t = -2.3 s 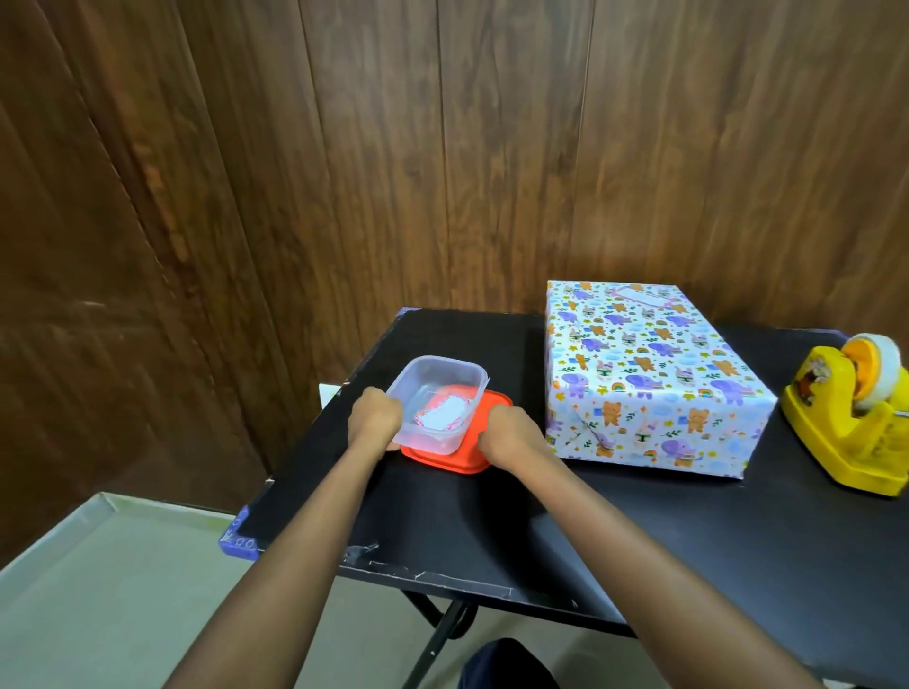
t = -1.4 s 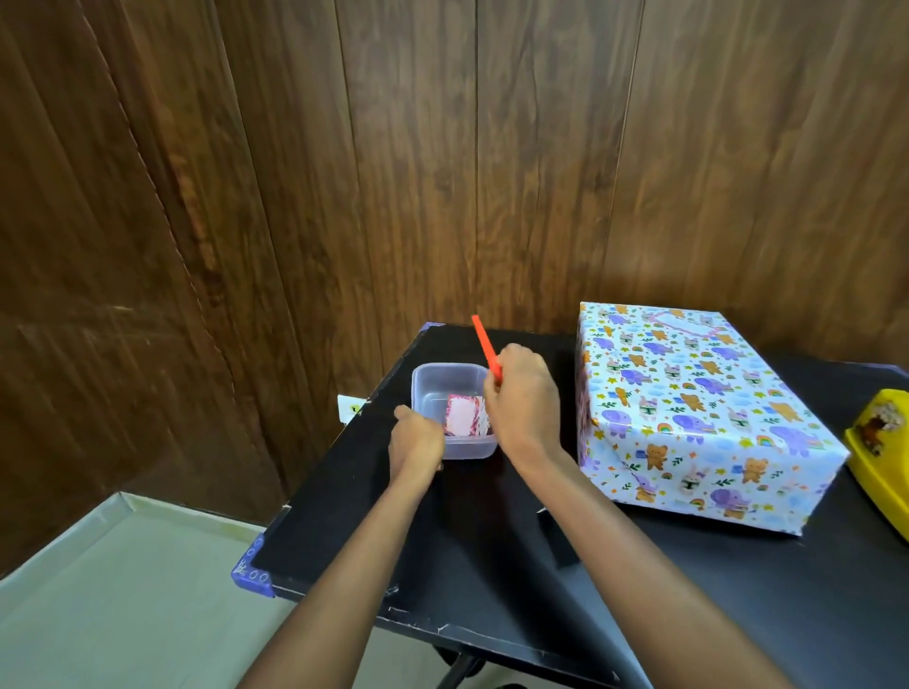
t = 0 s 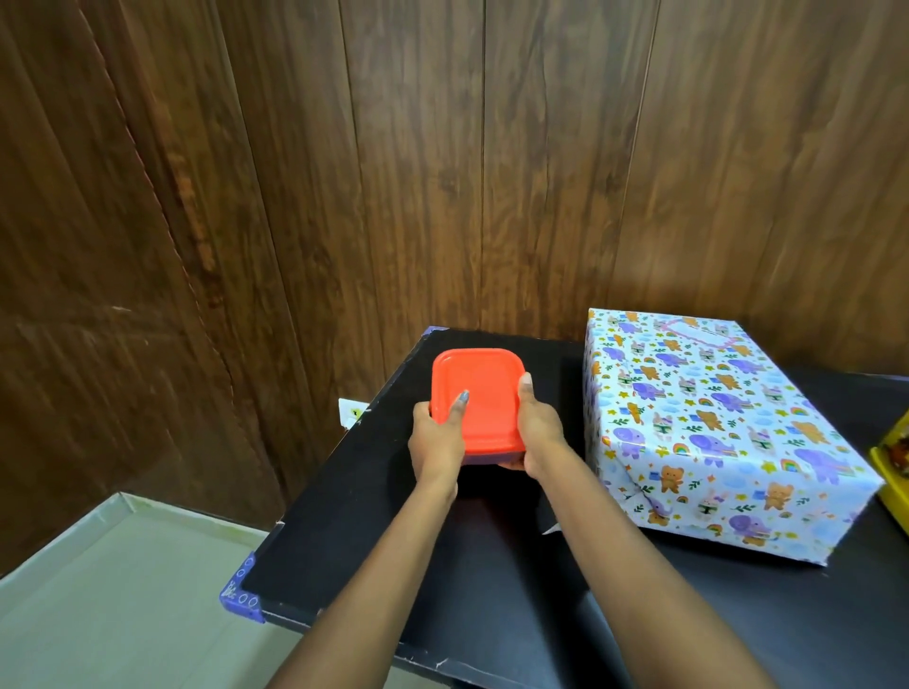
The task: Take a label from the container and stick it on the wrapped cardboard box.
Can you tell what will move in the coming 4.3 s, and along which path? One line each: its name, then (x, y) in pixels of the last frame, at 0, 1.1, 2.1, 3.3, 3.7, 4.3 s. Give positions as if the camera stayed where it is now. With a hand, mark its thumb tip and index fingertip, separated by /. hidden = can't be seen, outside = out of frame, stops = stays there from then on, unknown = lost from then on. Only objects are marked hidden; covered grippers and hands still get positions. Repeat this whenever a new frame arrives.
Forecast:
clear plastic container: (480, 443) (485, 419) (463, 382) (461, 348) stops
orange plastic lid: (479, 399) (489, 412) (467, 359) (455, 324) stops
gift-wrapped box: (710, 426) (710, 426) (710, 426) (710, 426) (681, 416) (675, 389)
left hand: (460, 387)/(445, 404) (500, 365)/(475, 369) (446, 361)/(435, 335) (460, 323)/(463, 309) (632, 428)/(601, 369) (645, 417)/(616, 361)
right hand: (524, 371)/(503, 409) (490, 309)/(495, 326) (489, 350)/(495, 353) (498, 315)/(486, 309) (685, 391)/(696, 367) (739, 434)/(750, 384)

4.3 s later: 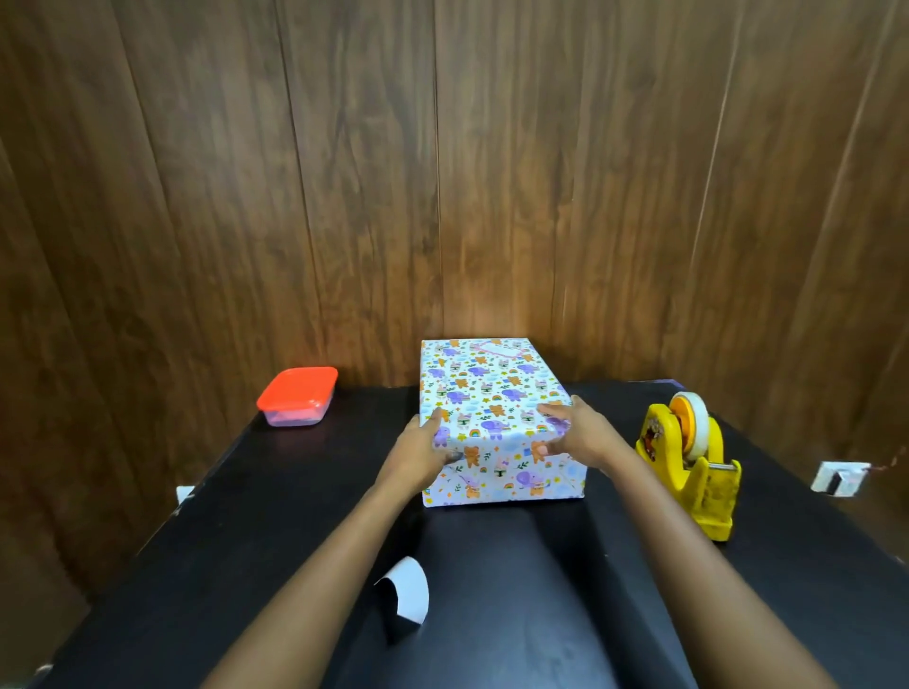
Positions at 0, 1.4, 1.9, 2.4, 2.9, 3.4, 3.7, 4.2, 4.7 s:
yellow tape dispenser: (687, 465) (734, 483) (779, 484) (795, 484) (805, 490) stops
white label backing paper: (408, 588) (408, 588) (408, 588) (408, 588) (408, 588) (413, 582) (418, 535) (534, 464) (618, 430)
left hand: (461, 449)/(436, 402) (691, 463)/(677, 436) (711, 475)/(696, 447) (703, 475)/(701, 458) (484, 501)/(500, 501) (376, 565)/(370, 608) (412, 536)/(418, 538) (524, 461)/(539, 453) (603, 401)/(618, 395)
right hand: (532, 449)/(541, 405) (771, 505)/(811, 505) (823, 505)/(867, 505) (835, 511)/outside (599, 560)/(587, 564) (404, 555)/(428, 568) (435, 535)/(437, 534) (548, 463)/(543, 450) (650, 392)/(633, 389)

